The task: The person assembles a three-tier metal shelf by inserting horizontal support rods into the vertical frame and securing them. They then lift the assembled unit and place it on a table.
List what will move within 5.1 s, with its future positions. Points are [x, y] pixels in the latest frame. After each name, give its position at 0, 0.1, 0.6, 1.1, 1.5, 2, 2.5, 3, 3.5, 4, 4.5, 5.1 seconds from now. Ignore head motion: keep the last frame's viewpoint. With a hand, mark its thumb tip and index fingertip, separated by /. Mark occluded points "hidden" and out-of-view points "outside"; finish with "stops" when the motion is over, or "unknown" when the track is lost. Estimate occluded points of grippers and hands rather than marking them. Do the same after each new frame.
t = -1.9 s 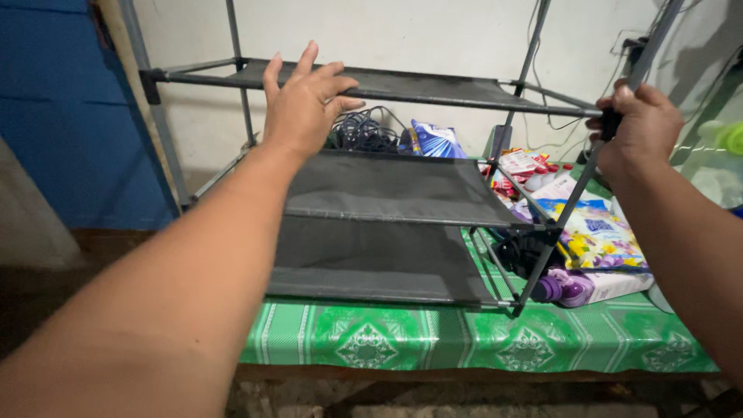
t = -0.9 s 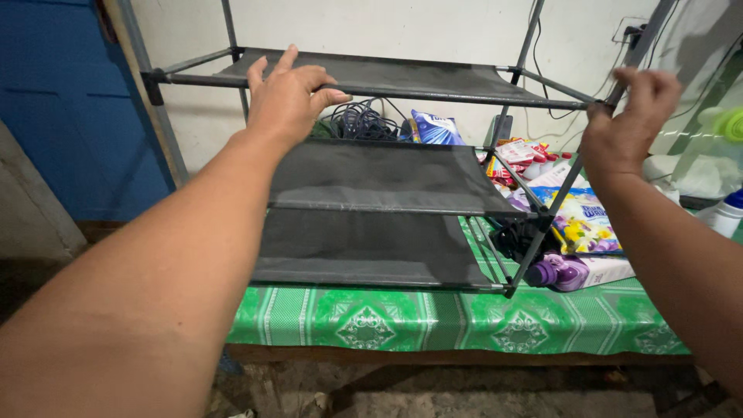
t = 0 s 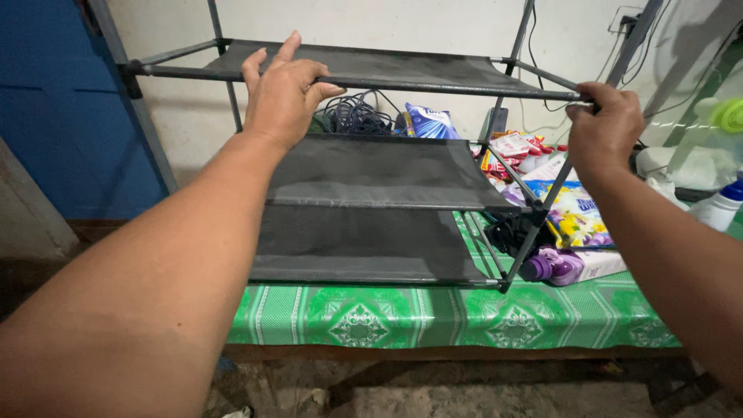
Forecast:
left hand: [341, 89]/[326, 79] [342, 92]/[328, 79] [320, 97]/[314, 80] [296, 100]/[291, 88] [299, 102]/[294, 90] [299, 98]/[296, 91] [300, 95]/[291, 81] [300, 96]/[293, 65] [331, 132]/[323, 77] [333, 131]/[313, 71] [272, 130]/[248, 71] [250, 128]/[212, 71]
right hand: [572, 112]/[580, 93] [569, 114]/[574, 93] [565, 118]/[564, 102] [558, 111]/[553, 100] [562, 110]/[558, 102] [562, 112]/[557, 101] [540, 121]/[558, 96] [539, 139]/[559, 86] [544, 159]/[540, 91] [539, 160]/[535, 89] [543, 155]/[526, 89] [505, 125]/[513, 90]

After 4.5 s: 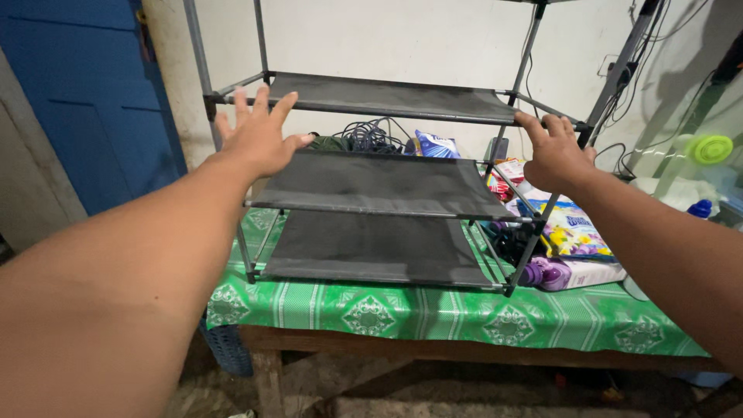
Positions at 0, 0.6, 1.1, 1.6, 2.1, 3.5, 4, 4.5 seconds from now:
left hand: [309, 140]/[292, 94] [292, 137]/[264, 92] [300, 128]/[265, 78] [302, 119]/[266, 72] [292, 120]/[238, 70] [302, 111]/[244, 69] [304, 129]/[265, 84] [307, 113]/[286, 77]
right hand: [534, 170]/[519, 116] [502, 144]/[508, 116] [495, 126]/[491, 121] [483, 120]/[489, 122] [476, 121]/[486, 117] [478, 119]/[481, 118] [511, 135]/[515, 116] [525, 124]/[528, 120]

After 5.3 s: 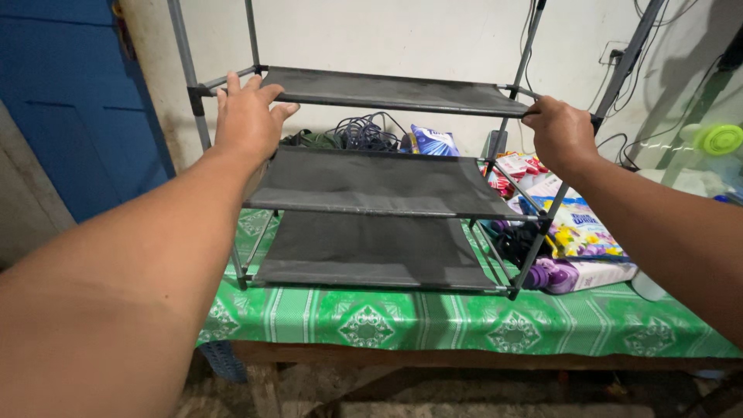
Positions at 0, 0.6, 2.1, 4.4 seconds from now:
gray metal rack with black fabric shelves: [377, 159] [375, 157] [376, 159] [392, 156]
left hand: [293, 109]/[280, 91] [310, 113]/[285, 87] [327, 120]/[311, 85] [402, 65]/outside
right hand: [529, 117]/[530, 117] [510, 113]/[531, 119] [505, 114]/[534, 121] [474, 63]/[503, 1]

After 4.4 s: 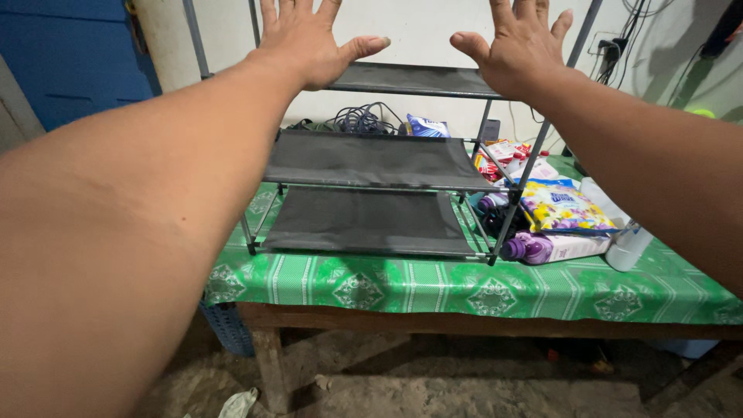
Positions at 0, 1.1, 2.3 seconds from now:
left hand: [383, 44]/outside [384, 97]/[356, 16] [388, 100]/[363, 21]
right hand: [454, 42]/outside [432, 78]/[464, 7] [429, 85]/[459, 17]

